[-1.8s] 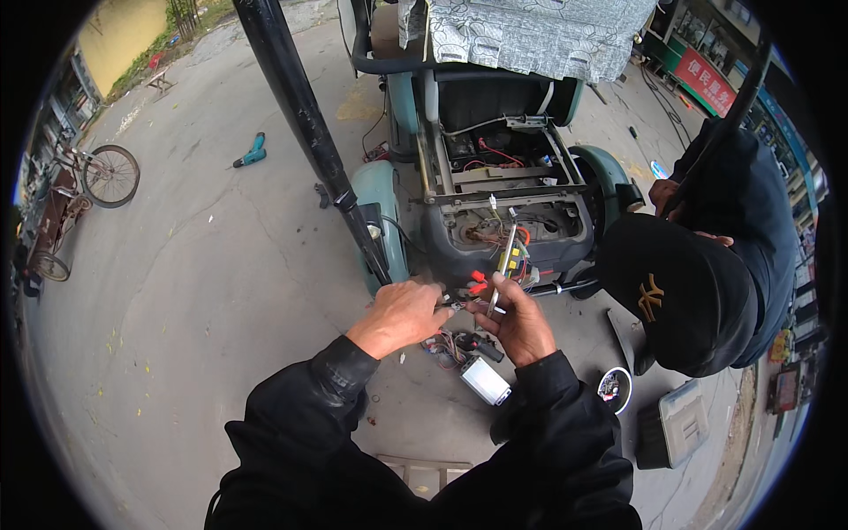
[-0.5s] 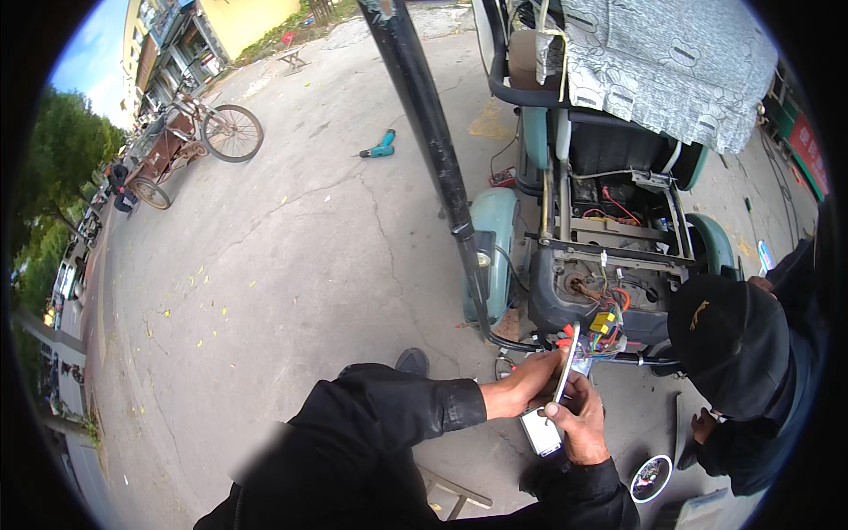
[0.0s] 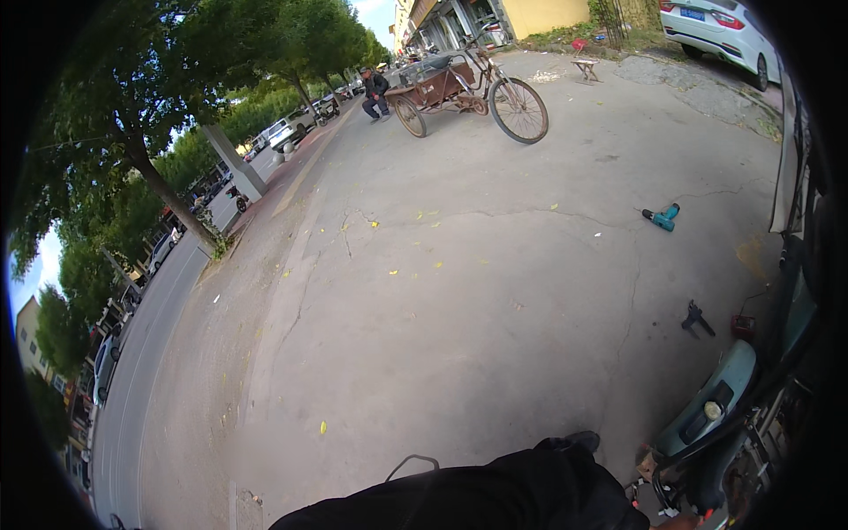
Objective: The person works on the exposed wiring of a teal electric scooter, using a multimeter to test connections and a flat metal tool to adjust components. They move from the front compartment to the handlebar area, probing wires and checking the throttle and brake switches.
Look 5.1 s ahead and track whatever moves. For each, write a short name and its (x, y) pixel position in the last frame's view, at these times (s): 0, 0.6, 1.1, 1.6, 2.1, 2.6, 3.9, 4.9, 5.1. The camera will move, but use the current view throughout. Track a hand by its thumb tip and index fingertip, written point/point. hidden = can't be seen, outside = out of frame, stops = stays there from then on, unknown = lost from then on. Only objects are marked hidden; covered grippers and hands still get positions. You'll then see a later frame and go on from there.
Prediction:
left hand: (699, 524)/outside (732, 452)/(719, 461) (709, 502)/(714, 495) (691, 509)/(699, 502) (693, 509)/(697, 500) (696, 506)/(693, 512) (686, 525)/(681, 528) outside outside

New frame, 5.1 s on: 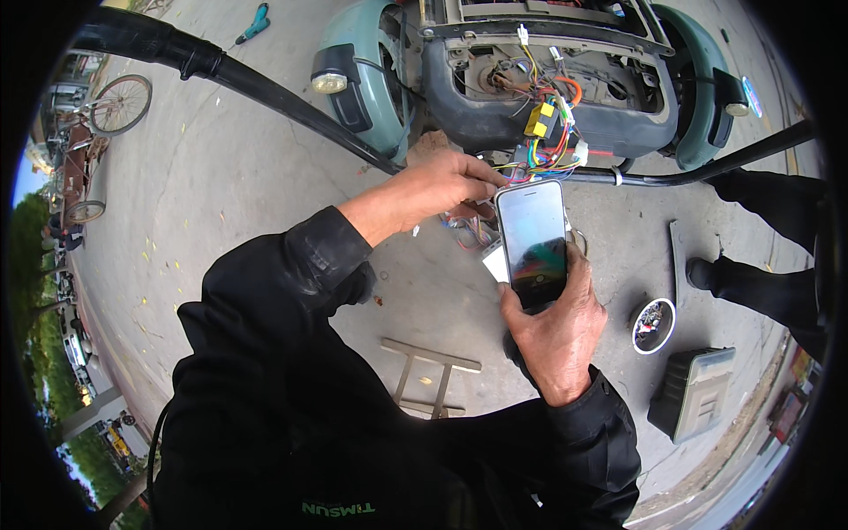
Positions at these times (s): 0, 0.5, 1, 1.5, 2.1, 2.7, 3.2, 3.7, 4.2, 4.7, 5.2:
silver smartphone: (534, 245) (505, 241) (490, 253) (494, 254) (501, 250) (501, 248) (518, 248) (587, 238) stops
left hand: (495, 191)/(509, 191) (499, 188)/(500, 192) (492, 190)/(494, 186) (487, 179)/(496, 177) (484, 181)/(493, 179) (485, 181)/(494, 177) (486, 175)/(493, 178) (486, 141)/(483, 131) (501, 160)/(493, 156) (505, 178)/(495, 174) (488, 155)/(492, 154)
right hand: (512, 289)/(565, 243) (488, 288)/(539, 242) (480, 301)/(529, 255) (480, 301)/(532, 255) (493, 295)/(533, 257) (493, 294)/(535, 256) (502, 293)/(551, 252) (553, 275)/(603, 250) (550, 282)/(600, 252) (553, 283)/(603, 255) unknown

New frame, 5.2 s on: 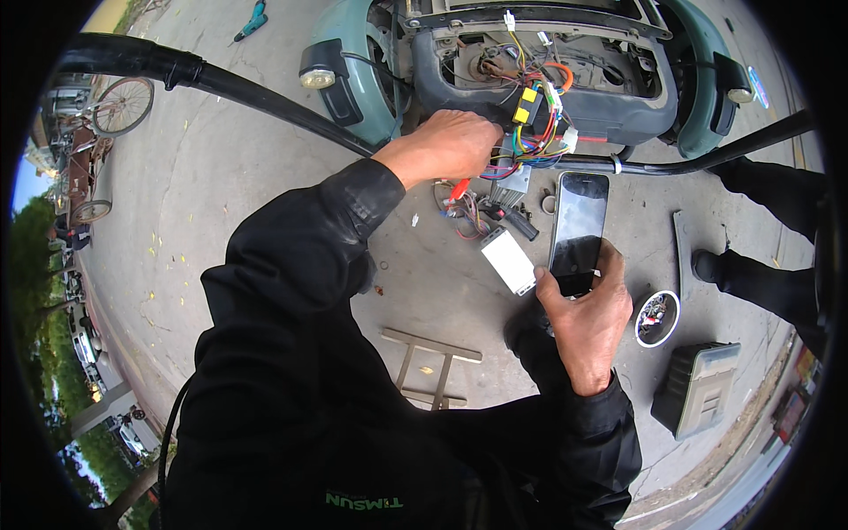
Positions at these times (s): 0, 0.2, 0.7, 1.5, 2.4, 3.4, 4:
silver smartphone: (581, 232) (583, 231) (588, 214) (556, 203) (564, 220) (553, 212) (546, 212)
multicoloured wire bundle with connectors: (522, 150) (519, 153) (531, 164) (539, 159) (525, 153) (526, 151) (518, 153)
left hand: (479, 144)/(484, 142) (479, 168)/(477, 158) (508, 191)/(500, 184) (501, 177)/(493, 181) (477, 152)/(479, 164) (485, 176)/(479, 165) (481, 185)/(488, 178)

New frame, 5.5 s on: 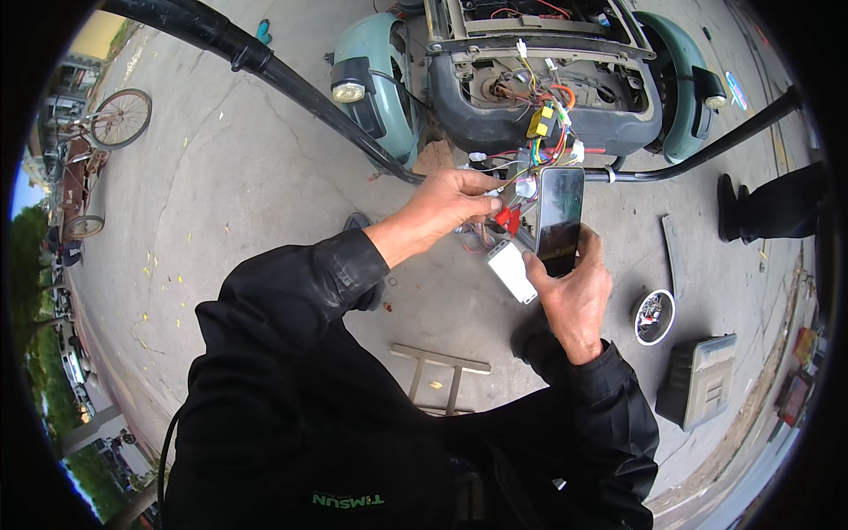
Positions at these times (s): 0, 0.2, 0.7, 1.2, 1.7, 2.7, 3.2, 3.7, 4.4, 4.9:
silver smartphone: (559, 220) (564, 220) (561, 220) (500, 234) (499, 233) (496, 233) (475, 268) (500, 273) (600, 236) (636, 213)
left hand: (499, 204)/(505, 191) (498, 205)/(505, 193) (496, 207)/(503, 191) (492, 206)/(502, 190) (484, 186)/(483, 175) (486, 186)/(487, 178) (477, 171)/(477, 163) (465, 162)/(469, 146) (519, 240)/(520, 220) (521, 215)/(492, 199)
right hand: (529, 257)/(572, 229) (537, 254)/(580, 229) (539, 260)/(583, 227) (493, 279)/(537, 230) (492, 277)/(535, 230) (490, 278)/(530, 233) (476, 310)/(510, 261) (491, 317)/(534, 271) (566, 263)/(593, 249) (610, 234)/(615, 232)

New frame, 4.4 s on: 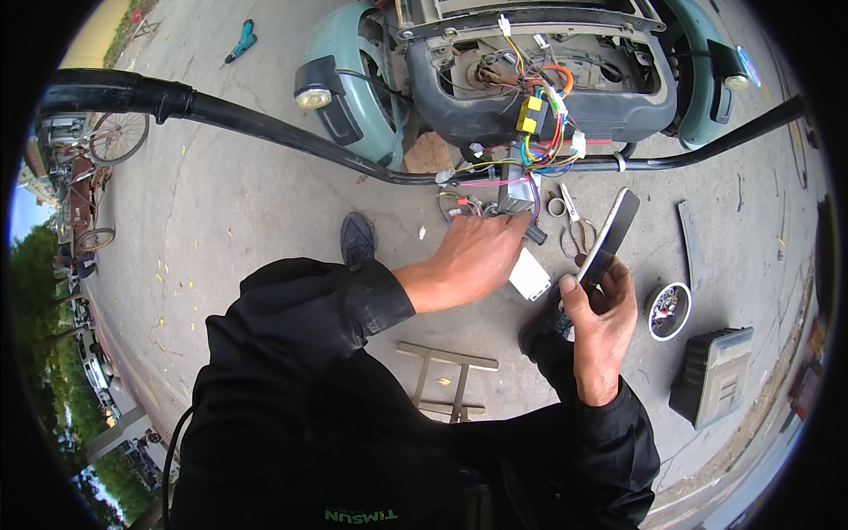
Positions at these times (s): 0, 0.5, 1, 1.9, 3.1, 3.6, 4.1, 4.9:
silver smartphone: (604, 244) (646, 221) (730, 228) (684, 187) (600, 154) (577, 172) (580, 154) (622, 170)
grey finned controller box: (518, 189) (518, 189) (514, 176) (474, 221) (445, 225) (444, 228) (474, 215) (496, 189)
multicoloured wire bundle with connectors: (527, 160) (527, 160) (512, 132) (489, 129) (472, 118) (471, 117) (498, 116) (511, 151)
left hand: (515, 245)/(516, 222) (517, 216)/(484, 199) (528, 188)/(486, 163) (430, 193)/(431, 166) (389, 208)/(445, 184) (391, 204)/(440, 186) (430, 209)/(472, 185) (494, 210)/(483, 169)
right hand: (563, 278)/(597, 256) (613, 251)/(622, 240) (725, 240)/(686, 217) (696, 198)/(637, 183) (602, 164)/(563, 159) (569, 179)/(539, 176) (598, 179)/(529, 157) (619, 173)/(590, 168)

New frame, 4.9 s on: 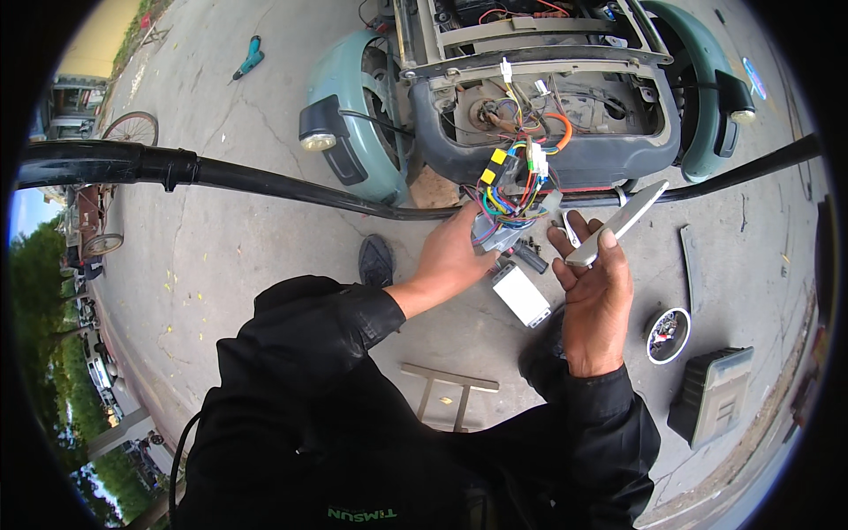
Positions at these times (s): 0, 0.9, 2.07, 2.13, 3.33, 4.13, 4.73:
silver smartphone: (617, 224) (599, 237) (566, 243) (567, 243) (569, 237) (568, 237) (594, 249)
multicoloured wire bundle with connectors: (510, 199) (518, 206) (519, 206) (518, 205) (534, 215) (530, 214) (514, 216)
left hand: (494, 250)/(484, 209) (494, 260)/(482, 238) (489, 240)/(498, 210) (485, 229)/(493, 198) (513, 264)/(518, 254) (497, 218)/(500, 204) (494, 225)/(489, 227)
right hand: (612, 231)/(587, 218) (600, 250)/(572, 225) (566, 254)/(545, 233) (568, 255)/(547, 234) (573, 250)/(548, 227) (573, 250)/(545, 228) (599, 261)/(565, 236)

